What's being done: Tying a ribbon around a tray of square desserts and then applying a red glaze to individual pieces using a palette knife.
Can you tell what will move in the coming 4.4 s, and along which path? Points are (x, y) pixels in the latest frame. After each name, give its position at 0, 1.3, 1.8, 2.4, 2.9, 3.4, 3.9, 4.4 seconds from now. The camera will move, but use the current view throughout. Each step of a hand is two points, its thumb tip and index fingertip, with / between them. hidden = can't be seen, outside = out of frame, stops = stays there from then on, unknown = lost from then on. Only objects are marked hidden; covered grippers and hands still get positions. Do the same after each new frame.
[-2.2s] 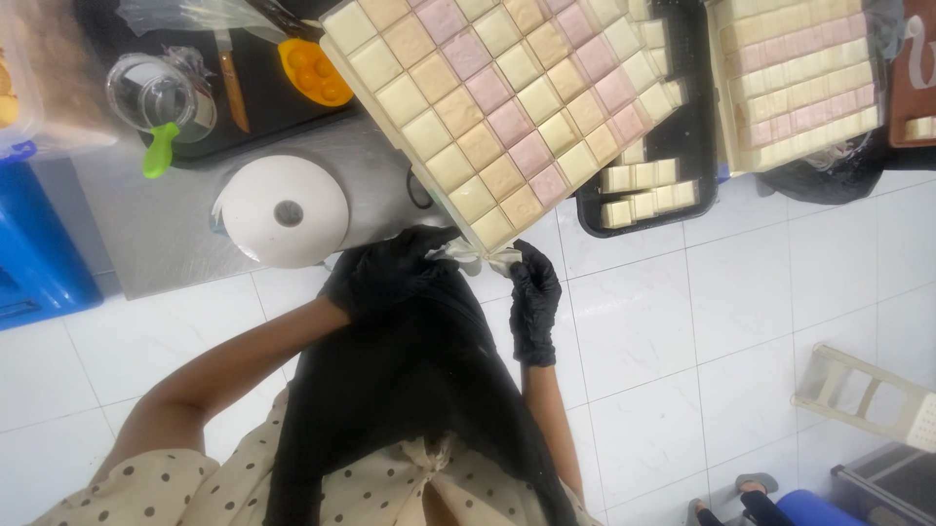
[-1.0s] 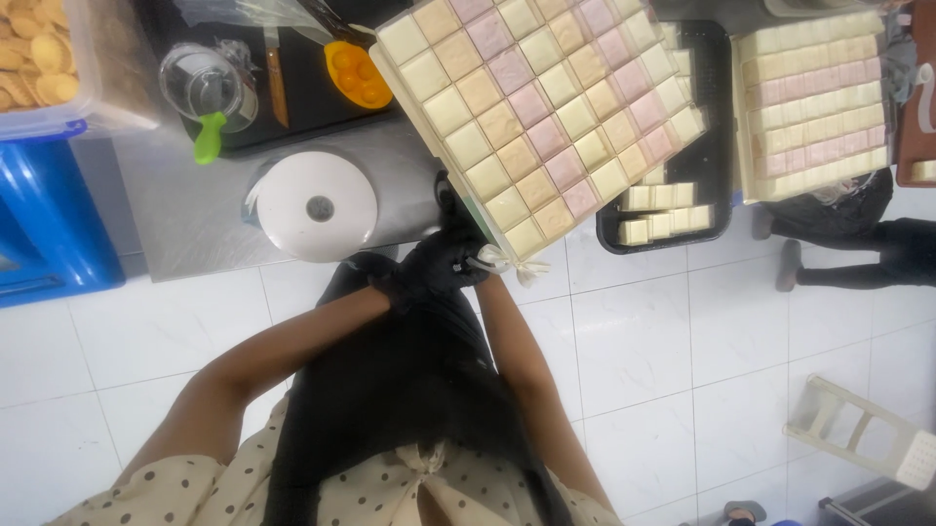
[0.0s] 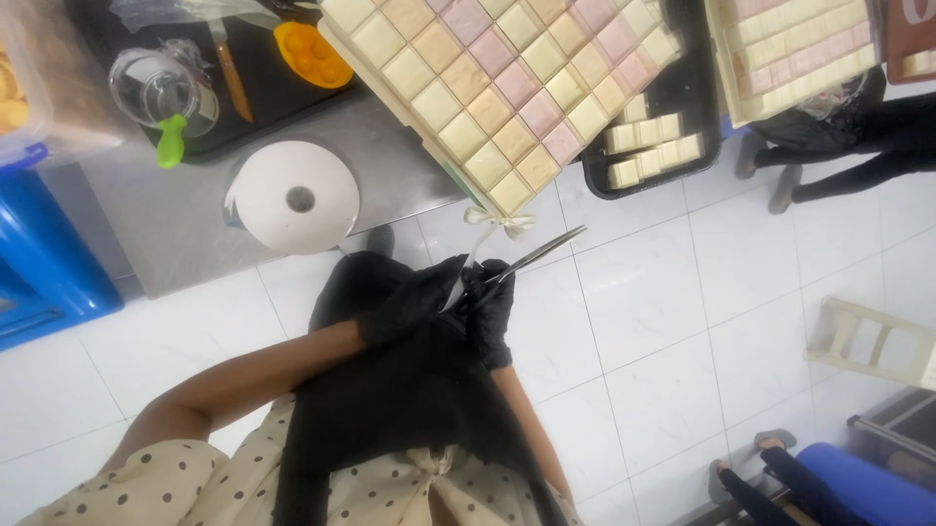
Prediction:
tray of pastel square desserts: (500, 61) (500, 61) (500, 61) (500, 61) (501, 61) (503, 46) (503, 46) (514, 46)
white ribbon bow: (497, 222) (481, 194) (472, 191) (457, 196) (449, 199) (427, 189) (404, 167) (401, 159)
black-handled scissors: (518, 264) (486, 310) (456, 275) (443, 267) (421, 263) (427, 282) (449, 209) (379, 236)
short white ribbon piece: hidden hidden hidden hidden hidden (363, 249) (394, 209) (388, 196)
left hand: (455, 287)/(465, 257) (440, 267)/(458, 265) (443, 265)/(458, 278) (434, 269)/(446, 288) (415, 270)/(426, 281) (394, 264)/(401, 255) (412, 217)/(415, 213) (397, 220)/(411, 218)
right hand: (470, 278)/(486, 269) (497, 326)/(478, 315) (468, 302)/(454, 292) (452, 301)/(445, 285) (426, 293)/(421, 274) (424, 292)/(423, 263) (424, 231)/(440, 205) (405, 250)/(406, 227)

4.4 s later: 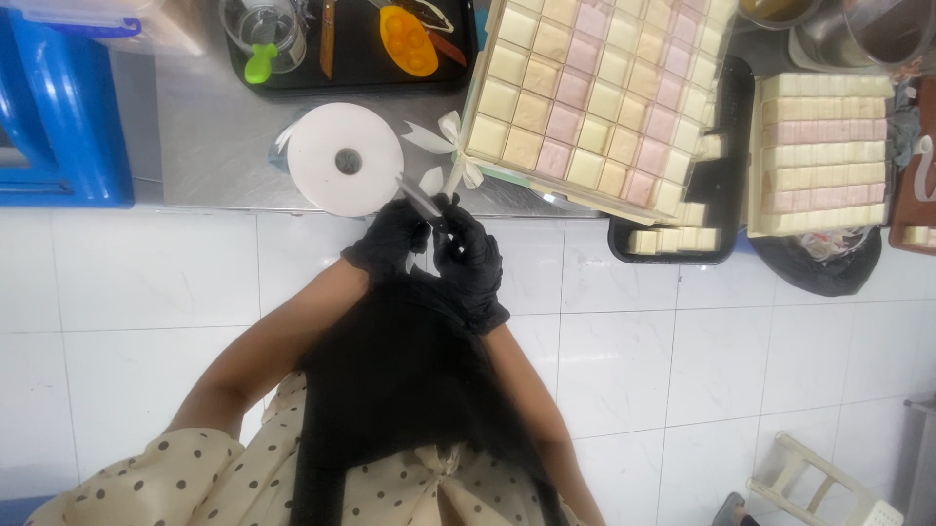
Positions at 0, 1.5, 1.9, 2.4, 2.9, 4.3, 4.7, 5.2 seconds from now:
white ribbon bow: (459, 152) (475, 183) (479, 190) (418, 264) stops
black-handled scissors: (430, 212) (446, 231) (446, 237) (451, 256) (442, 174) (386, 199) stops
clear tub of red glaze: hidden hidden hidden hidden hidden outside outside (284, 99)
short white ribbon piece: (431, 181) (423, 210) (424, 214) (423, 232) (426, 80) (370, 104) stops
left hand: (433, 206)/(445, 209) (436, 230)/(439, 236) (438, 236)/(442, 242) (416, 251)/(422, 251) (425, 120)/(407, 86) outside outside (234, 165)/(260, 160)
right hand: (439, 235)/(452, 213) (445, 281)/(436, 254) (448, 279)/(438, 257) (456, 298)/(454, 268) (437, 216)/(440, 204) (581, 342)/(580, 327) (686, 242)/(684, 215) (403, 123)/(404, 45)

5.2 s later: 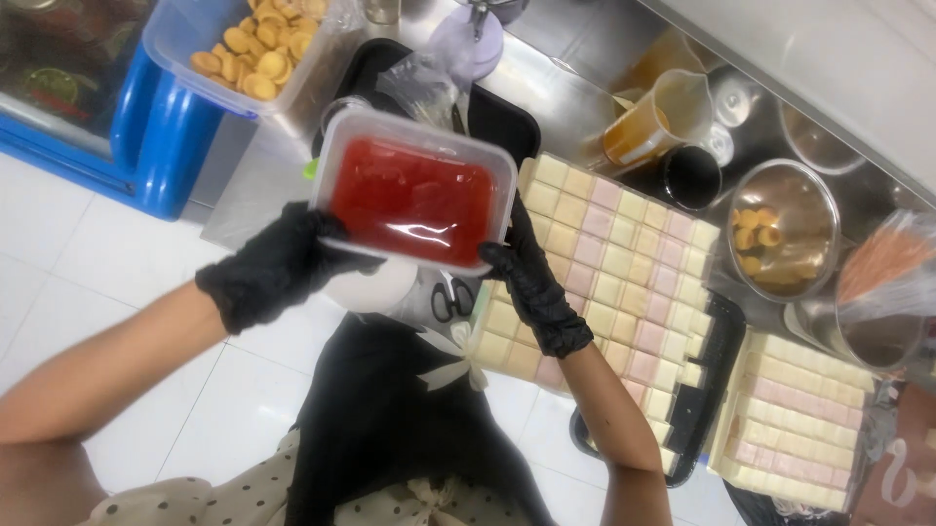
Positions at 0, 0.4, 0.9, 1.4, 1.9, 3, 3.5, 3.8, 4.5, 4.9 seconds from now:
clear tub of red glaze: (414, 193) (359, 261) (313, 265) (330, 221) (435, 229) (510, 241) (522, 181) (525, 163) (589, 153) (598, 161)
wooden-handled palette knife: (461, 152) (461, 152) (424, 147) (539, 164) (484, 280) (601, 263) (673, 265) (679, 260) (720, 268) (717, 274)
left hand: (358, 227)/(376, 228) (273, 277)/(293, 252) (242, 310)/(267, 277) (269, 274)/(279, 233) (376, 265)/(383, 226) (451, 264)/(450, 215) (458, 203)/(460, 178) (465, 181)/(461, 133) (534, 143)/(541, 121) (547, 154)/(549, 120)
right hand: (492, 242)/(514, 184) (445, 276)/(445, 214) (396, 185)/(387, 156) (561, 197)/(573, 176) (530, 291)/(538, 272) (625, 306)/(644, 292) (718, 317)/(733, 301) (730, 310)/(742, 292) (774, 322)/(781, 312) (759, 325)/(770, 317)

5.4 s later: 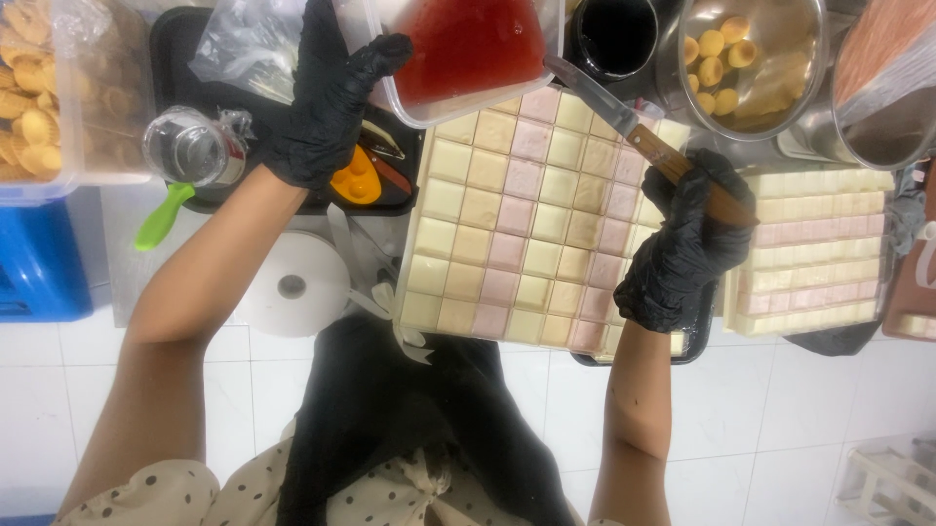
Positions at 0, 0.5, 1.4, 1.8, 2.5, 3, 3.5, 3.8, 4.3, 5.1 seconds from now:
clear tub of red glaze: (461, 41) (438, 29) (419, 27) (424, 36) (427, 40) (427, 41) (423, 43) (416, 55) (416, 70) (416, 74)
wooden-handled palette knife: (638, 134) (625, 133) (612, 129) (612, 132) (609, 137) (608, 135) (612, 138) (607, 151) (597, 160) (594, 159)
left hand: (391, 61)/outside (381, 59)/(354, 3) (371, 76)/outside (375, 79)/(339, 1) (379, 84)/(331, 6) (382, 82)/(334, 7) (364, 78)/(336, 16) (359, 96)/(322, 12) (364, 121)/(327, 44) (368, 123)/(339, 50)
right hand: (696, 175)/(708, 159) (685, 169)/(697, 154) (673, 165)/(687, 149) (671, 167)/(684, 152) (666, 171)/(677, 155) (664, 170)/(678, 155) (676, 174)/(688, 159) (676, 182)/(684, 166) (665, 189)/(673, 169) (659, 189)/(670, 168)

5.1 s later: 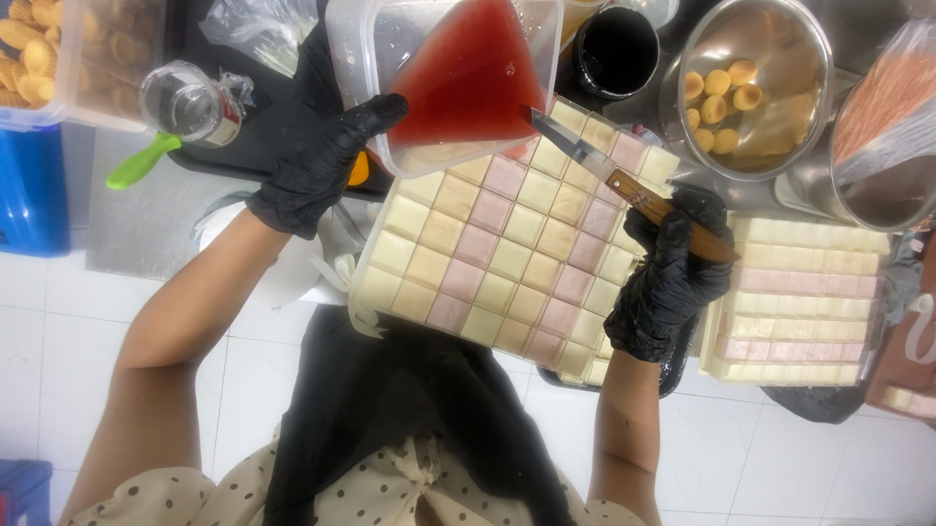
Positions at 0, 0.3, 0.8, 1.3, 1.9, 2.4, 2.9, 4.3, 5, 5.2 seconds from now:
clear tub of red glaze: (449, 76) (453, 77) (452, 79) (442, 94) (439, 112) (441, 114) (444, 113) (430, 143) stops
wooden-handled palette knife: (617, 180) (617, 180) (616, 180) (613, 195) (601, 208) (600, 209) (602, 211) (591, 243) stops
left hand: (396, 119)/(375, 44) (397, 119)/(375, 41) (396, 119)/(376, 46) (378, 127)/(351, 53) (385, 152)/(348, 65) (388, 152)/(352, 68) (390, 152)/(354, 67) (379, 188)/(347, 103) (380, 191)/(348, 117) (382, 191)/(351, 122)
right hand: (679, 218)/(692, 198) (679, 217)/(690, 197) (679, 216)/(690, 196) (680, 233)/(691, 210) (665, 244)/(669, 226) (663, 245)/(666, 229) (663, 246)/(667, 231) (653, 284)/(657, 265) (658, 294)/(666, 274) (656, 294)/(664, 275)

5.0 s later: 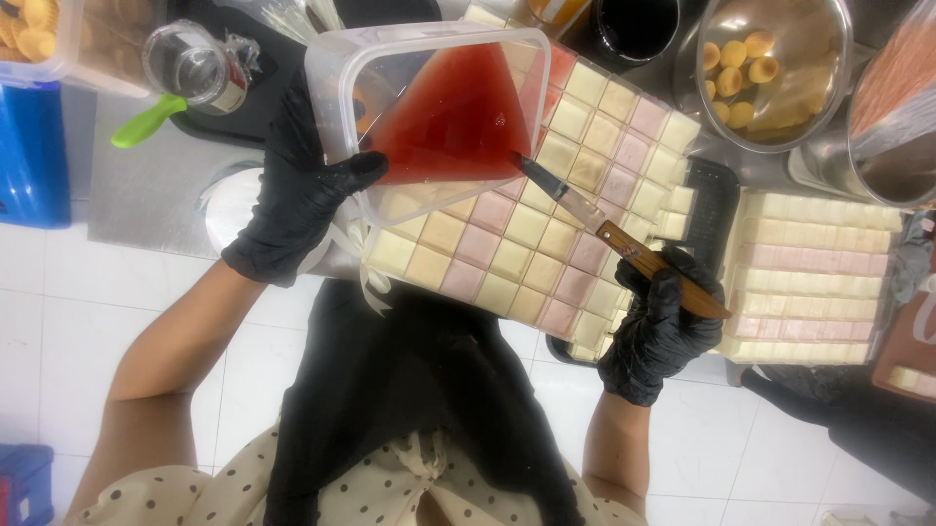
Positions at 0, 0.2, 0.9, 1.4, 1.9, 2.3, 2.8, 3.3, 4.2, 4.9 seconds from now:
clear tub of red glaze: (434, 120) (436, 120) (434, 118) (428, 141) (432, 146) (436, 147) (439, 148) (436, 145) (422, 174) (437, 185)
wooden-handled palette knife: (607, 231) (607, 231) (607, 229) (600, 246) (603, 261) (611, 266) (610, 266) (611, 266) (600, 287) (610, 305)
left hand: (381, 170)/(347, 91) (384, 170)/(350, 95) (372, 158)/(345, 83) (359, 182)/(333, 100) (367, 195)/(335, 103) (375, 197)/(341, 101) (376, 198)/(348, 110) (374, 194)/(349, 111) (350, 218)/(324, 126) (368, 233)/(335, 134)
right hand: (674, 280)/(684, 259) (672, 281)/(682, 260) (680, 278)/(685, 256) (671, 290)/(673, 270) (671, 309)/(677, 287) (679, 319)/(686, 299) (678, 320)/(685, 299) (677, 319)/(685, 297) (674, 337)/(678, 313) (680, 352)/(685, 332)

